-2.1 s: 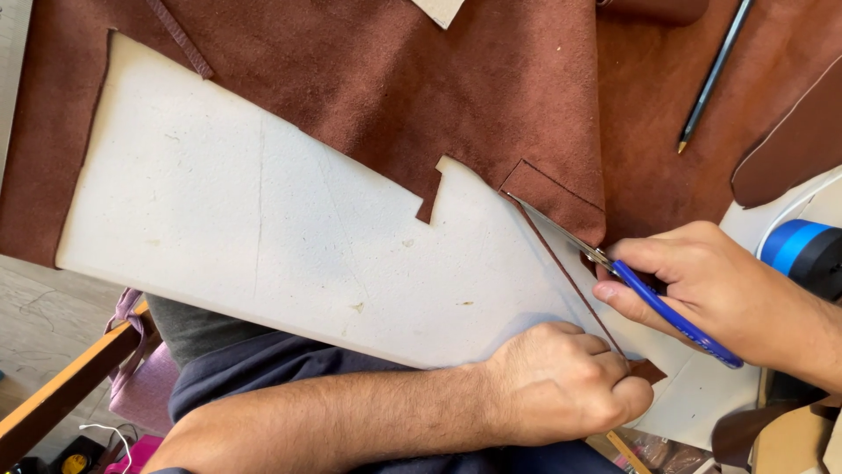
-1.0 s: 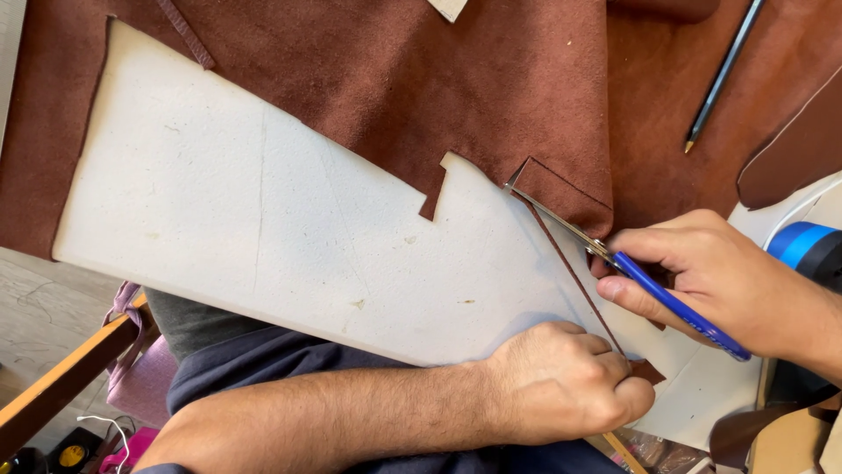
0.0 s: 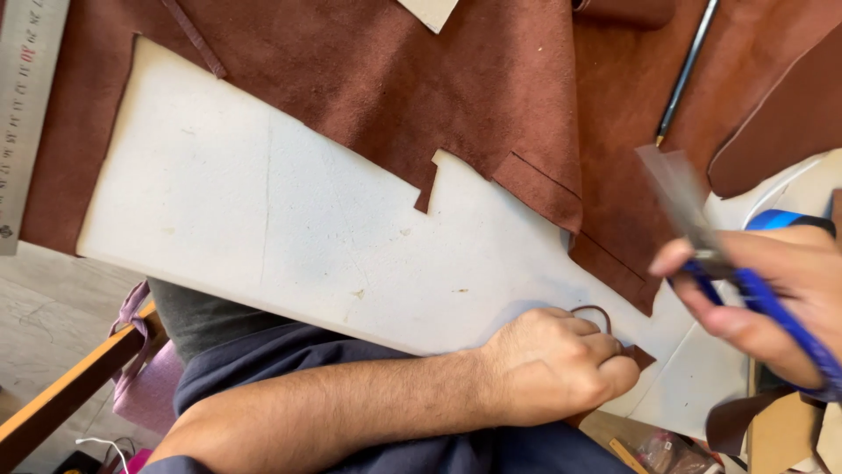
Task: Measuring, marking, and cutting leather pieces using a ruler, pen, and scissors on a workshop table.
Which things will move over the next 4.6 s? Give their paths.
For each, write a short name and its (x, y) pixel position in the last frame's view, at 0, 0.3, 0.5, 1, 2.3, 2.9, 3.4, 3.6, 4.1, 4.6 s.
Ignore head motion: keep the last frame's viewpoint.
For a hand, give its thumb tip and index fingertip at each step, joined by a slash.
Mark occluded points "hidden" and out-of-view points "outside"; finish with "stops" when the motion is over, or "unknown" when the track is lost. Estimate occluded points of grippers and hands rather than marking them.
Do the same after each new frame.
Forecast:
blue-handled scissors: (720, 269) (823, 345) (782, 375) (766, 392) (704, 425) (670, 395) (681, 379) (683, 381) (682, 382) (673, 378)
large brown leather hide: (441, 72) (441, 72) (441, 72) (441, 72) (495, 65) (529, 91) stops
thin leather offcut with a wide tip: (618, 344) (638, 363) (699, 264) hidden hidden hidden hidden hidden hidden hidden
rectangular brown leather strip: hidden hidden hidden hidden (587, 255) (634, 264) (634, 259) (634, 259) (629, 258) (625, 258)
left hand: (619, 367)/(603, 372) (615, 390)/(621, 395) (628, 194)/(627, 247) (559, 288)/(555, 253) (652, 304)/(655, 295) (701, 306)/(694, 290) (706, 308)/(694, 298) (704, 309)/(693, 297) stops
right hand: (701, 308)/(657, 268) (820, 386)/(739, 321) (785, 410)/(716, 349) (777, 427)/(705, 367) (715, 455)/(650, 413) (677, 416)/(621, 391) (682, 395)/(636, 374) (682, 395)/(637, 373) (686, 397)/(635, 379) (672, 389)/(626, 383)

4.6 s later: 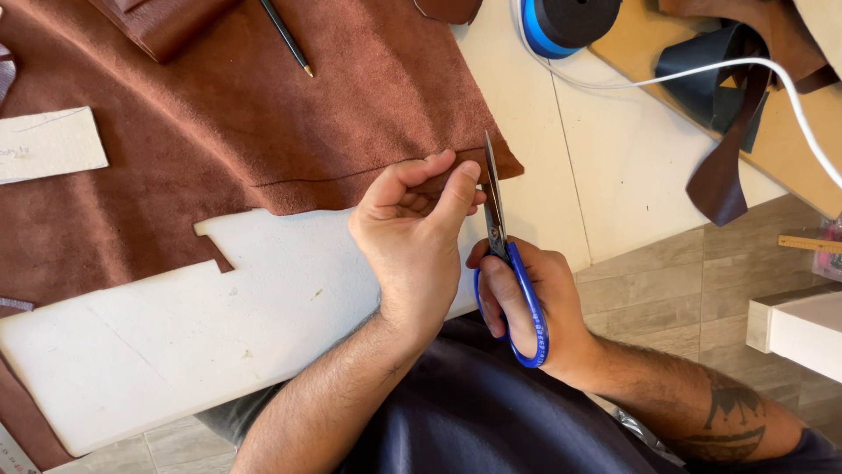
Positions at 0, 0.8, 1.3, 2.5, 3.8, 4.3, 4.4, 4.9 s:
blue-handled scissors: (497, 241) (600, 265) (580, 218) (516, 198) (525, 199) (530, 200) (525, 200) (522, 202)
large brown leather hide: (229, 118) (182, 131) (163, 144) (197, 150) (199, 162) (196, 164) stops
rectangular brown leather strip: (358, 187) (354, 201) (339, 226) (326, 226) (340, 232) stops
left hand: (468, 164)/(453, 163) (457, 191)/(443, 185) (428, 225)/(412, 213) (436, 229)/(372, 199) (436, 228)/(379, 281) stops
right hand: (488, 257)/(470, 274) (595, 306)/(567, 290) (595, 255)/(576, 247) (525, 232)/(536, 220) (529, 228)/(559, 207) (534, 226)/(560, 208) (532, 230)/(560, 205) (525, 232)/(560, 207)

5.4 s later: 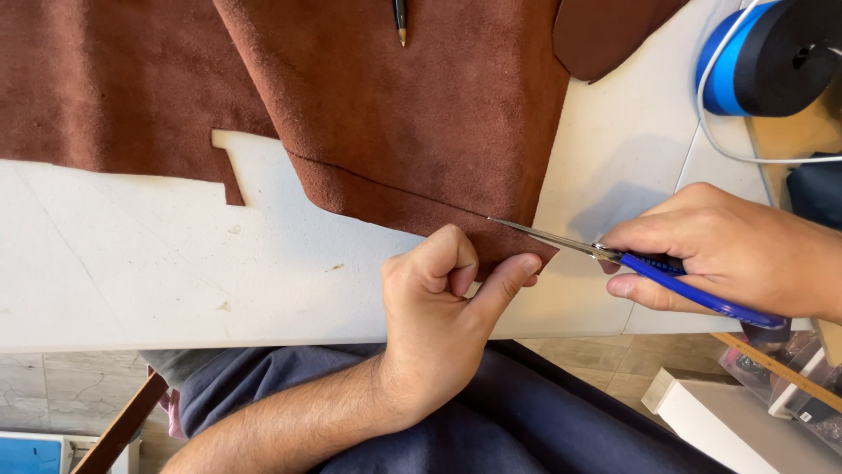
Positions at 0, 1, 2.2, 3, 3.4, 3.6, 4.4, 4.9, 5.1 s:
blue-handled scissors: (610, 255) (595, 240) (576, 240) (584, 241) (561, 236) (564, 237) (579, 224) (582, 228) (568, 223)
large brown leather hide: (289, 63) (293, 57) (290, 57) (290, 54) (289, 54) (291, 55) (294, 47) stops
rectangular brown leather strip: (416, 215) (404, 208) stops
left hand: (530, 257)/(444, 294) (485, 240)/(435, 283) (489, 241)/(432, 286) (492, 246)/(434, 286) (496, 247)/(432, 288) (498, 246)/(433, 286) (435, 241)/(414, 258) (426, 214)/(430, 274) (427, 216)/(427, 276)
right hand: (606, 283)/(649, 277) (598, 282)/(624, 265) (576, 277)/(619, 260) (583, 270)/(614, 261) (562, 272)/(582, 260) (562, 270)/(595, 261) (573, 252)/(609, 244) (584, 269)/(585, 248) (572, 268)/(556, 246)

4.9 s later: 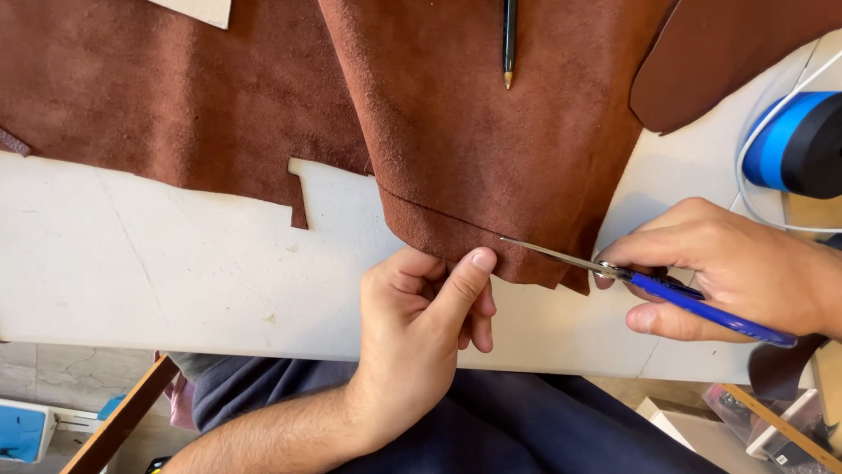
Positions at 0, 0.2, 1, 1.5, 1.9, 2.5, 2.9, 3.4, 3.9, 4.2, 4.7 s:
blue-handled scissors: (620, 274) (608, 268) (612, 273) (607, 272) (590, 265) (606, 263) (627, 247) (602, 248) (577, 243) (577, 244) (584, 250)
large brown leather hide: (382, 82) (380, 83) (381, 84) (381, 86) (379, 86) (374, 79) (346, 60) (354, 54) (350, 58) stops
rectangular brown leather strip: (460, 241) (459, 243) (462, 243) (463, 244) (457, 243) (468, 239) (446, 213) (445, 209) (434, 211) stops
left hand: (485, 251)/(483, 309) (486, 254)/(481, 311) (487, 256)/(482, 313) (489, 257)/(482, 316) (492, 260)/(484, 319) (493, 262)/(479, 291) (425, 231)/(409, 166) (460, 219)/(366, 144) (462, 228)/(374, 151) (459, 228)/(380, 161) (459, 232)/(373, 147)
right hand: (620, 314)/(619, 292) (610, 313)/(592, 288) (609, 304)/(633, 295) (606, 306)/(609, 292) (585, 301)/(591, 290) (596, 289)/(590, 284) (612, 274)/(608, 259) (594, 282)/(583, 270) (569, 283)/(560, 270) (568, 278)/(566, 271) (572, 277)/(572, 275)

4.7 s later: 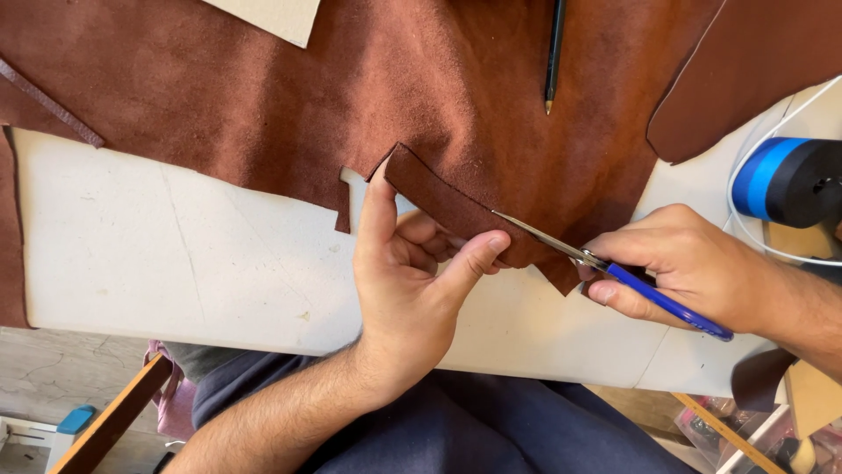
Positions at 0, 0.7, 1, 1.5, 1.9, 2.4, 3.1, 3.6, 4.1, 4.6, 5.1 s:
blue-handled scissors: (600, 263) (589, 261) (590, 261) (575, 256) (578, 256) (572, 259) (561, 241) (564, 242) (570, 245) (573, 241) (544, 227)
large brown leather hide: (408, 82) (402, 81) (400, 80) (394, 78) (391, 75) (386, 69) (371, 67) (368, 70) (368, 69) (364, 65) (358, 64)
left hand: (502, 239)/(425, 160) (502, 242)/(424, 158) (501, 245)/(421, 158) (503, 248)/(421, 162) (498, 241)/(439, 180) (444, 206)/(455, 244) (450, 211)/(456, 248) (450, 212)/(457, 247) (452, 212)/(457, 251) (423, 197)/(440, 233) (423, 199)/(452, 227)
right hand: (589, 287)/(587, 286) (577, 290)/(576, 280) (579, 289)/(577, 283) (566, 281)/(566, 281) (567, 281)/(571, 285) (565, 289)/(562, 282) (550, 274)/(563, 269) (551, 271)/(572, 272) (557, 270)/(586, 275) (561, 271)/(579, 275) (529, 261)/(566, 271)

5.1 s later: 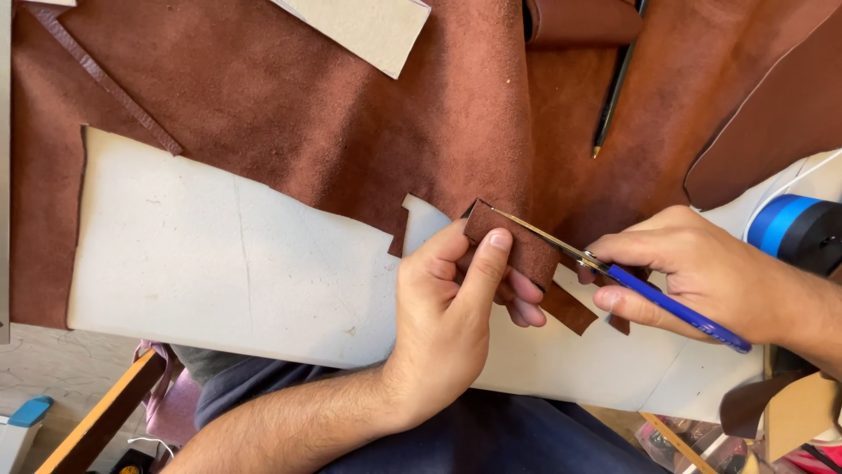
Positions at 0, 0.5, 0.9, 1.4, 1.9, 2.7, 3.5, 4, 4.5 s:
blue-handled scissors: (600, 265) (598, 265) (596, 263) (595, 262) (596, 257) (598, 256) (641, 227) (685, 318) (685, 318)
rectangular brown leather strip: (534, 261) (535, 262) (534, 260) (534, 260) (537, 261) (539, 263) (377, 222) (513, 451) (529, 390)
left hand: (498, 231)/(521, 259) (499, 232)/(521, 262) (499, 233)/(521, 260) (500, 232)/(522, 259) (505, 235)/(524, 259) (507, 237)/(523, 265) (259, 207)/(188, 311) outside (468, 403)/(471, 372)
right hand: (588, 297)/(614, 306) (591, 301)/(600, 296) (584, 294)/(611, 304) (583, 290)/(606, 300) (585, 286)/(623, 295) (586, 282)/(627, 294) (649, 257)/(677, 194) outside/(521, 470) (631, 392)/(624, 384)

